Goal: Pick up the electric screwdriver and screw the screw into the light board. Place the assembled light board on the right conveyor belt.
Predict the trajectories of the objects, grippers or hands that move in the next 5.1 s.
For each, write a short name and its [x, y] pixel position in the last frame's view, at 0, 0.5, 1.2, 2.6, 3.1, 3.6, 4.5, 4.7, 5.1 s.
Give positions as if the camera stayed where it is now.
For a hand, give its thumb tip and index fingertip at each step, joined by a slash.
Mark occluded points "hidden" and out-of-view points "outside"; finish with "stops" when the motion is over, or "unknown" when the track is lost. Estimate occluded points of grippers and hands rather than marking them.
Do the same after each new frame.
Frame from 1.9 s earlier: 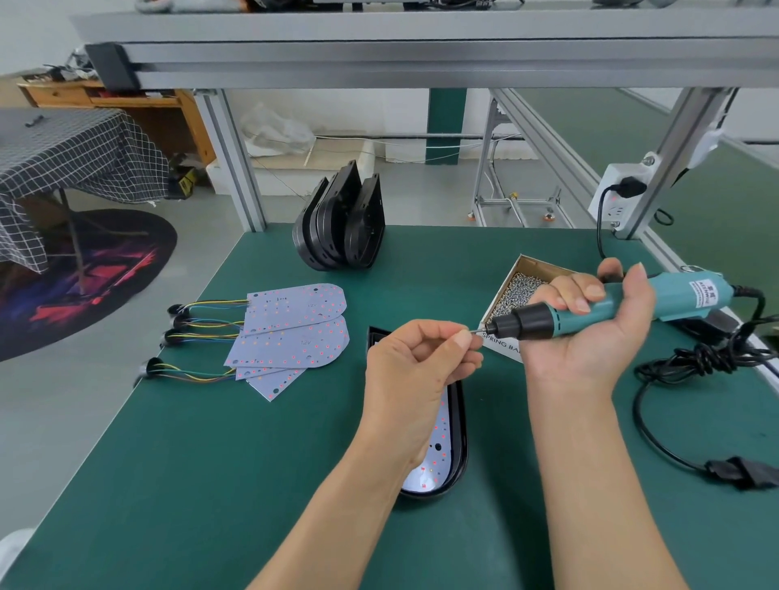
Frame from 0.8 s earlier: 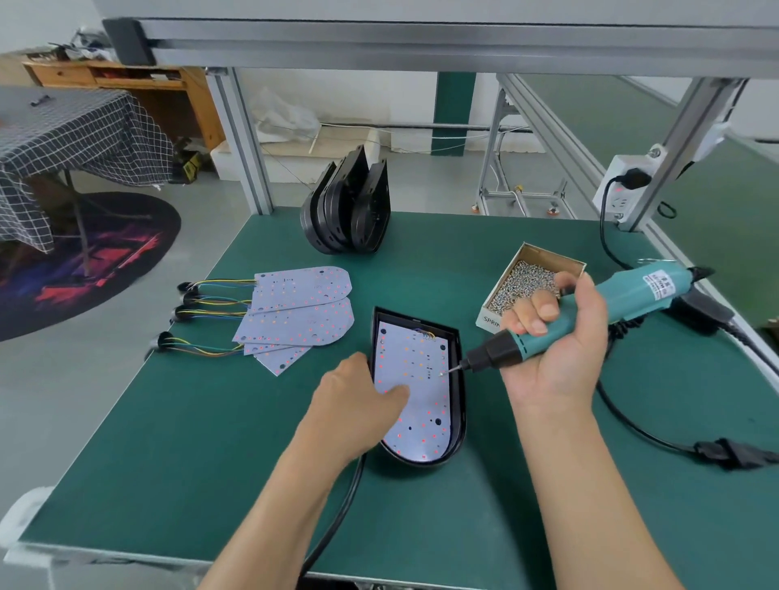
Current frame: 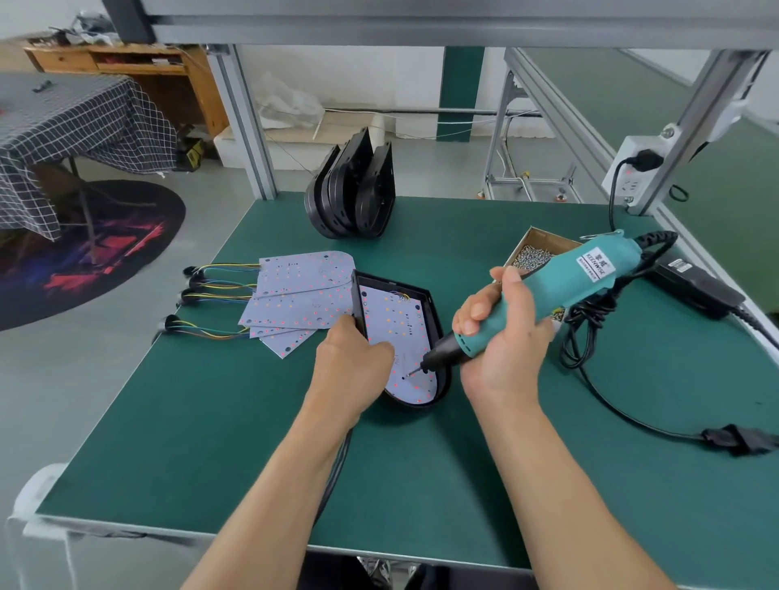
teal electric screwdriver: [536, 296] [529, 297] [527, 293] [559, 284] [582, 350] [504, 398] hidden hidden hidden
assembled light board in black housing: [399, 341] [401, 341] [400, 340] [403, 342] [402, 347] [401, 348] [361, 194] [311, 127] [198, 96]
left hand: [378, 347]/[373, 339] [379, 347]/[374, 339] [377, 348]/[373, 340] [381, 349]/[374, 343] [383, 339]/[370, 347] [370, 341]/[360, 342] [340, 222]/[342, 198] [308, 180]/[309, 152] [231, 171]/[249, 146]
right hand: [502, 274]/[492, 280] [495, 273]/[485, 280] [480, 271]/[482, 279] [521, 262]/[509, 265] [545, 319]/[544, 327] [476, 365]/[495, 378] [352, 420]/[345, 422] [320, 472]/[338, 475] [439, 465]/[412, 453]

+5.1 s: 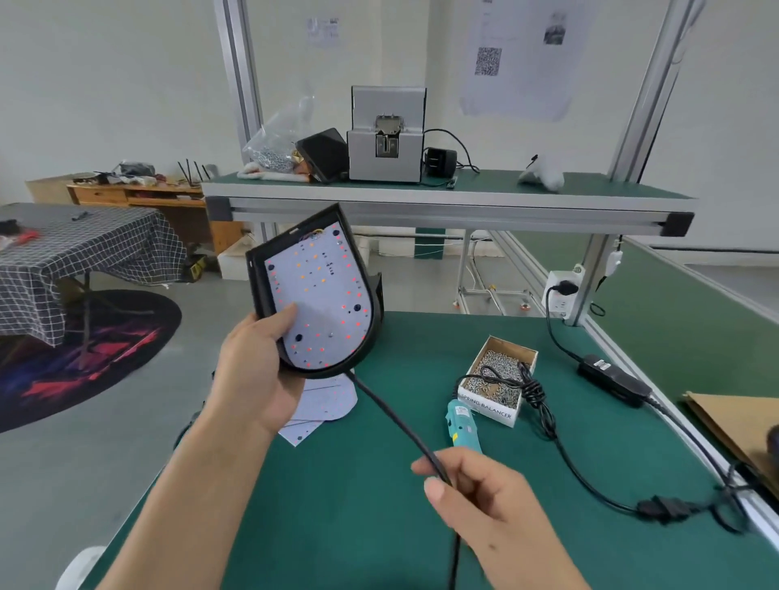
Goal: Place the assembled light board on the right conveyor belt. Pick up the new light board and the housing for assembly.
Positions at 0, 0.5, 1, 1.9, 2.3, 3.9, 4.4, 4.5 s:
assembled light board in black housing: [316, 292] [255, 303] [426, 368] [628, 397] outside outside hidden hidden
left hand: [296, 309]/[305, 293] [234, 309]/[258, 296] [400, 368]/[408, 341] [581, 383]/[602, 371] outside outside [462, 347]/[472, 338] [414, 341]/[419, 333]
right hand: [426, 486]/[409, 481] [494, 411]/[500, 432] [444, 315]/[437, 329] [668, 444]/[650, 413] outside outside [479, 349]/[476, 338] [440, 346]/[438, 337]

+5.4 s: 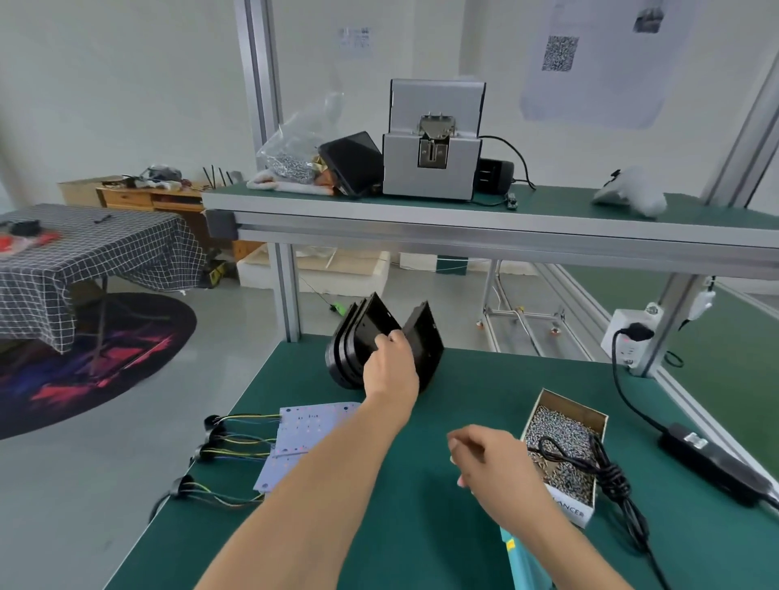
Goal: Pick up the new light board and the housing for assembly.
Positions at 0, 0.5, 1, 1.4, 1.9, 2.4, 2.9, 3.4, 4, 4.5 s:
black plastic housing: [422, 346] [422, 393] [417, 511] outside outside stops
white LED board with cable: [314, 425] [314, 425] [314, 425] [314, 425] [329, 422] [309, 396] [356, 372] [475, 514] [556, 445] [467, 586]
left hand: [394, 366]/[393, 345] [392, 406]/[393, 402] [384, 537]/[383, 525] [353, 561]/outside [230, 422]/[240, 422] [238, 375]/[242, 380] [277, 297]/[280, 297] [340, 392]/[331, 301] [111, 415]/[112, 431] [356, 430]/[374, 460]
right hand: [454, 442]/[443, 448] [455, 457]/[446, 460] [456, 495]/[468, 518] [472, 570]/outside [465, 537]/[477, 504] [457, 538]/[463, 511] [408, 449]/[420, 386] [427, 372]/[431, 405] [578, 328]/[560, 337] [468, 472]/[476, 507]

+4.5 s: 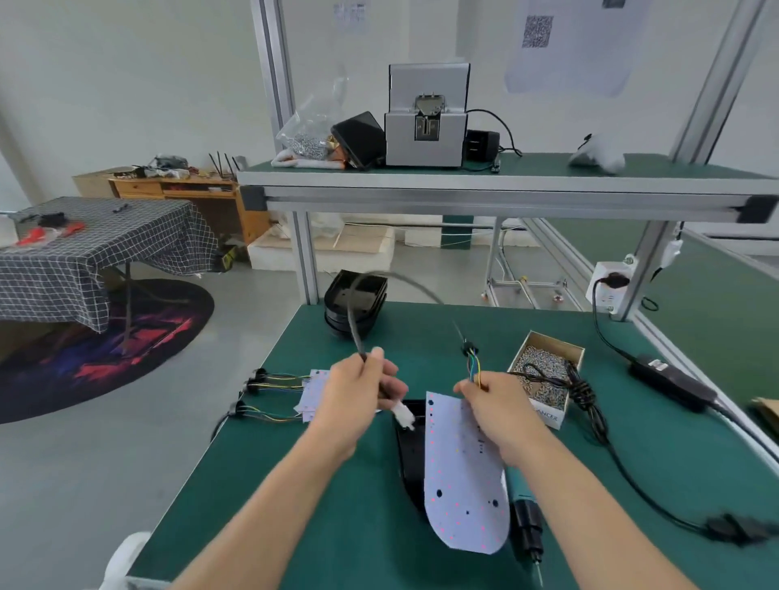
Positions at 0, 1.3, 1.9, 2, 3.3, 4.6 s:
black plastic housing: [413, 460] [426, 434] [428, 425] [432, 420] [478, 301] [400, 382]
white LED board with cable: [465, 472] [491, 517] [495, 520] [501, 514] [520, 439] [465, 487]
left hand: [374, 352]/[389, 375] [418, 367]/[417, 359] [425, 364]/[412, 335] [404, 329]/[394, 306] [431, 371]/[368, 304] [352, 306]/[398, 313]
right hand: [462, 384]/[469, 408] [462, 409]/[489, 429] [464, 400]/[499, 428] [469, 394]/[509, 421] [512, 309]/[536, 346] [437, 366]/[429, 378]

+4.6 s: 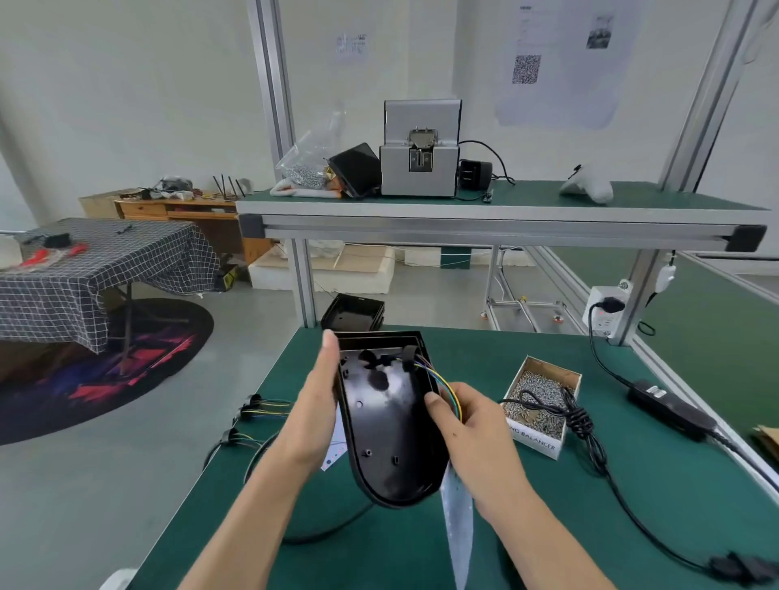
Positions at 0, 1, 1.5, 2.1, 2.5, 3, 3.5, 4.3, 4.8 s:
black plastic housing: [389, 416] [390, 412] [389, 421] [397, 421] [397, 425] [405, 429] [401, 429] [402, 405] [391, 423]
white LED board with cable: [458, 523] [453, 522] [451, 522] [455, 501] [433, 500] [446, 520] [456, 503] [440, 505] [428, 511]
left hand: [344, 336]/[390, 343] [358, 321]/[381, 349] [364, 328]/[368, 378] [370, 331]/[369, 376] [387, 342]/[405, 365] [385, 344]/[402, 376] [370, 339]/[365, 387] [347, 371]/[427, 395] [352, 378]/[424, 400]
right hand: [429, 396]/[422, 408] [408, 352]/[400, 319] [384, 359]/[377, 353] [399, 362]/[391, 346] [399, 361]/[385, 371] [406, 358]/[404, 369] [449, 368]/[446, 355] [449, 383]/[440, 417] [436, 394]/[425, 410]

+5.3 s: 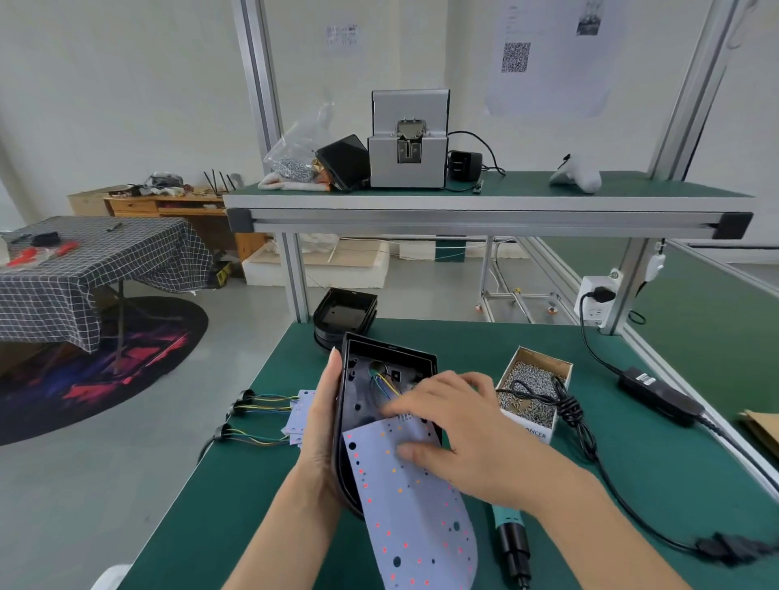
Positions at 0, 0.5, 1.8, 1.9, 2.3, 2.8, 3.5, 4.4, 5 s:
black plastic housing: [382, 414] [408, 444] [425, 441] [425, 447] [431, 451] [431, 473] [430, 476] [423, 480] [432, 489]
white LED board with cable: [411, 505] [411, 441] [425, 444] [425, 448] [429, 454] [430, 474] [429, 477] [422, 480] [431, 489]
left hand: [351, 348]/[420, 380] [361, 370]/[421, 385] [384, 365]/[433, 385] [385, 365]/[429, 387] [410, 381]/[419, 381] [420, 397]/[428, 400] [418, 410]/[424, 405] [425, 421]/[423, 401] [426, 428]/[427, 410]
right hand: [398, 446]/[382, 409] [420, 371]/[416, 366] [434, 385]/[427, 365] [433, 390]/[425, 369] [440, 395]/[436, 356] [452, 407]/[448, 384] [446, 408]/[448, 385] [431, 407]/[431, 400] [445, 400]/[448, 408]

